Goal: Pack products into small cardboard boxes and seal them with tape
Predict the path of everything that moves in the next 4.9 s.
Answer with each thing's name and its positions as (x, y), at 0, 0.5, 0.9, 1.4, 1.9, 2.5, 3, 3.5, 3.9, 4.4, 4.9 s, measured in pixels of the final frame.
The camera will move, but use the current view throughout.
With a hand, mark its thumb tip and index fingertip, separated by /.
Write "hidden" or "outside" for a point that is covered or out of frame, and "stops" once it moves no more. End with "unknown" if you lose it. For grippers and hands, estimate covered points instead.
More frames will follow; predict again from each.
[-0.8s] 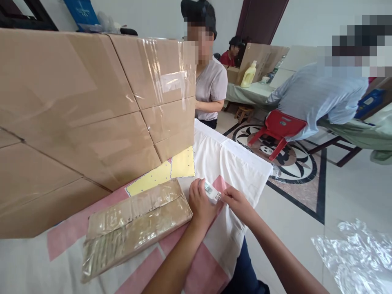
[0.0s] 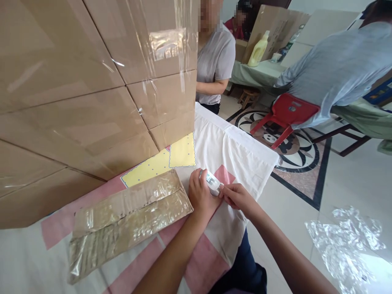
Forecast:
white tape dispenser: (213, 183) (213, 182) (212, 182) (212, 183) (212, 182) (213, 183) (213, 185) (214, 184) (219, 161) (217, 160) (222, 155)
left hand: (219, 186)/(206, 170) (219, 186)/(207, 170) (217, 186)/(207, 170) (217, 186)/(207, 171) (217, 186)/(207, 171) (217, 187)/(207, 171) (220, 188)/(207, 172) (217, 190)/(208, 169) (221, 169)/(211, 144) (222, 171)/(207, 149) (227, 165)/(211, 142)
right hand: (218, 185)/(221, 199) (219, 187)/(220, 199) (220, 189)/(222, 199) (220, 188)/(221, 199) (220, 188)/(223, 199) (220, 188)/(224, 199) (223, 191)/(224, 203) (251, 211)/(243, 217) (250, 222)/(239, 224) (247, 231)/(234, 231) (255, 220)/(238, 221)

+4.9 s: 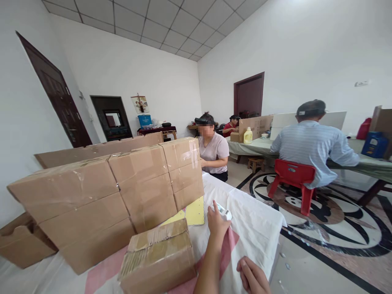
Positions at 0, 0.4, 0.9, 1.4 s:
small cardboard box with worn, taped top: (157, 258) (157, 258) (157, 258) (169, 239)
strip of clear tape: hidden (228, 266) (187, 289) (147, 245)
left hand: (229, 222)/(213, 202) (229, 267)/(234, 267) outside (145, 242)/(145, 251)
right hand: (240, 259)/(237, 275) (229, 264)/(228, 278) outside (180, 226)/(184, 205)

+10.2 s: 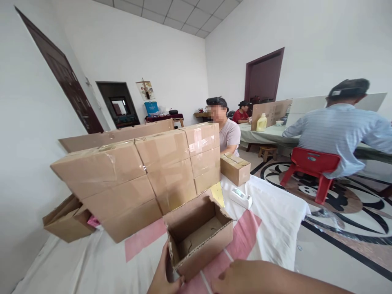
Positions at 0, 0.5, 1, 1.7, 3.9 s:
small cardboard box with notched flaps: (199, 235) (202, 240) (199, 230) (195, 224) (203, 205)
red snack packet: hidden (180, 227) (185, 234) (195, 223) hidden
left hand: (187, 273)/(172, 235) (183, 278)/(178, 244) (180, 277)/(171, 238) (181, 265)/(171, 241) (238, 221)/(242, 214)
right hand: outside (194, 223)/(176, 221) (192, 230)/(183, 228) (212, 203)/(205, 200) (238, 185)/(234, 185)

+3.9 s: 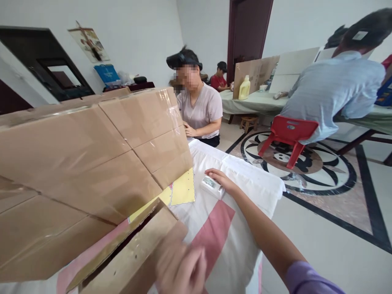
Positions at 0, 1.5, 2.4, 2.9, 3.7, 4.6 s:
left hand: (201, 235)/(206, 226) (215, 188)/(218, 189) (224, 190)/(217, 199) (222, 192)/(218, 203) (217, 195)/(215, 205) (215, 195)/(214, 202)
right hand: (209, 175)/(205, 175) (211, 172)/(204, 175) (212, 171)/(206, 176) (207, 177)/(205, 178) (206, 184)/(206, 181) (204, 179)/(201, 181)

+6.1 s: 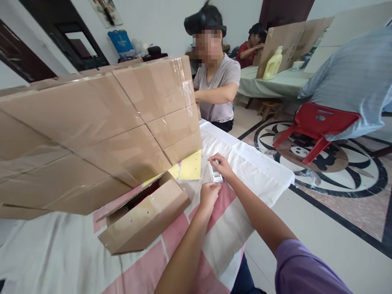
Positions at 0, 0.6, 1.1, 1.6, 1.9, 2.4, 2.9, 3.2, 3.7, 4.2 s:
small cardboard box with notched flaps: (146, 214) (146, 214) (146, 214) (153, 205) (158, 204) (159, 204) (163, 202) (166, 197) (160, 211) (159, 239)
strip of clear tape: (219, 185) (189, 236) (169, 267) (149, 222) (146, 197) (138, 208) hidden hidden hidden hidden
left hand: (224, 183)/(220, 190) (181, 239)/(195, 249) (175, 267)/(178, 283) (150, 218)/(144, 198) (152, 223)/(149, 200) (150, 223)/(147, 200) (151, 221)/(149, 199) (150, 220)/(148, 198) (144, 229)/(151, 213) (152, 244)/(156, 242)
right hand: (211, 162)/(209, 160) (195, 243)/(188, 240) outside (150, 221)/(154, 222) (145, 197)/(150, 199) (134, 205)/(144, 207) (147, 199)/(153, 198) (155, 188)/(157, 172) (172, 171)/(175, 169) (172, 182)/(170, 180)

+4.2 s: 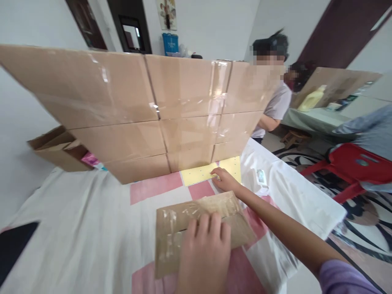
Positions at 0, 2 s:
small cardboard box with notched flaps: (199, 233) (192, 219)
right hand: (215, 180)/(212, 176) (124, 177)/(122, 174)

